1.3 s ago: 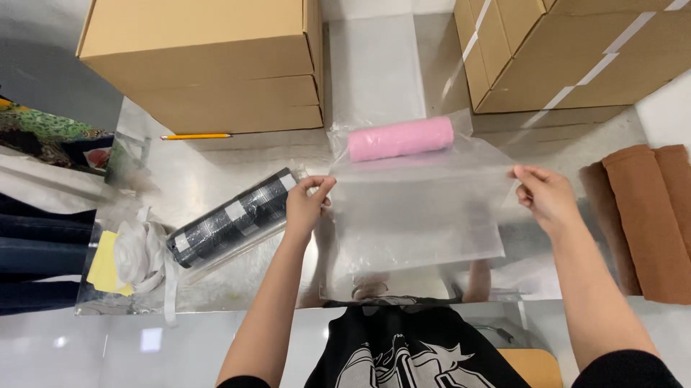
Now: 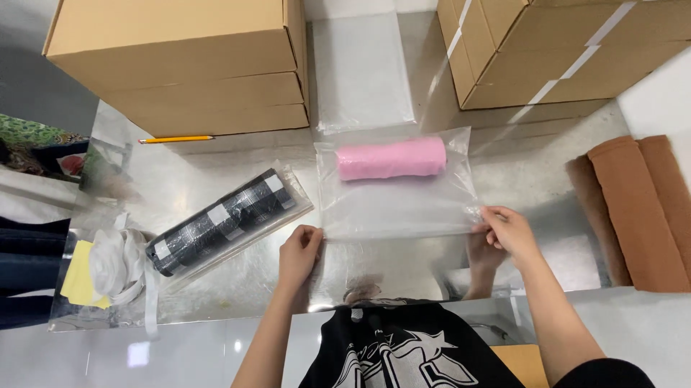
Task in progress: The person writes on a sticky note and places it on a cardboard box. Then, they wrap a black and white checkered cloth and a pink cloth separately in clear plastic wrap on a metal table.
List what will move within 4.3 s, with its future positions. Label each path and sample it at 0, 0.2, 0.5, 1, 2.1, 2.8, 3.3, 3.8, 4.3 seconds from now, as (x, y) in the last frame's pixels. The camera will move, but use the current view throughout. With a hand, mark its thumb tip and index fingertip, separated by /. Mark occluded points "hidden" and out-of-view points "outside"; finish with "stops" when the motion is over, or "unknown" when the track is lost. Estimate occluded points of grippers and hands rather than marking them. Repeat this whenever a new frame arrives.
pink cloth roll in clear plastic bag: (392, 161) (392, 161) (394, 174) (395, 180) (396, 184) (397, 186) (395, 179) (397, 181) (410, 188)
left hand: (319, 232)/(319, 237) (321, 227)/(319, 235) (322, 239)/(319, 247) (329, 235)/(316, 224) (377, 237)/(372, 211) (351, 233)/(329, 208) (320, 212)/(317, 210) (326, 211)/(326, 214) (338, 210)/(339, 214)
right hand: (482, 208)/(481, 212) (480, 212)/(480, 216) (484, 229)/(483, 233) (466, 228)/(476, 220) (416, 234)/(418, 208) (452, 230)/(469, 209) (469, 208)/(476, 207) (475, 203)/(477, 206) (488, 208)/(486, 209)

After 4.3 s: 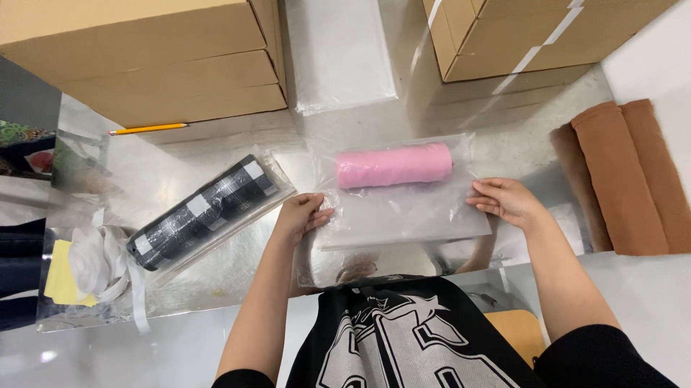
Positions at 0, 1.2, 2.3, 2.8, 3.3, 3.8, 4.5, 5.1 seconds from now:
pink cloth roll in clear plastic bag: (394, 168) (403, 177) (379, 192) (381, 196) (452, 185) (556, 177) (454, 201) (454, 201)
black and white checkered cloth roll in plastic: (203, 212) (203, 212) (203, 212) (203, 212) (203, 212) (203, 212) (198, 226) (208, 229)
left hand: (322, 195)/(324, 199) (325, 199)/(325, 203) (303, 209)/(305, 211) (301, 205)/(304, 207) (323, 208)/(325, 208) (335, 201)/(339, 195) (248, 252)/(235, 249) (240, 255)/(229, 254)
right hand: (474, 184)/(472, 185) (487, 195)/(484, 192) (368, 187)/(386, 160) (378, 198)/(402, 173) (445, 194)/(470, 174) (535, 178)/(567, 156) (219, 226)/(201, 186) (224, 239)/(232, 204)

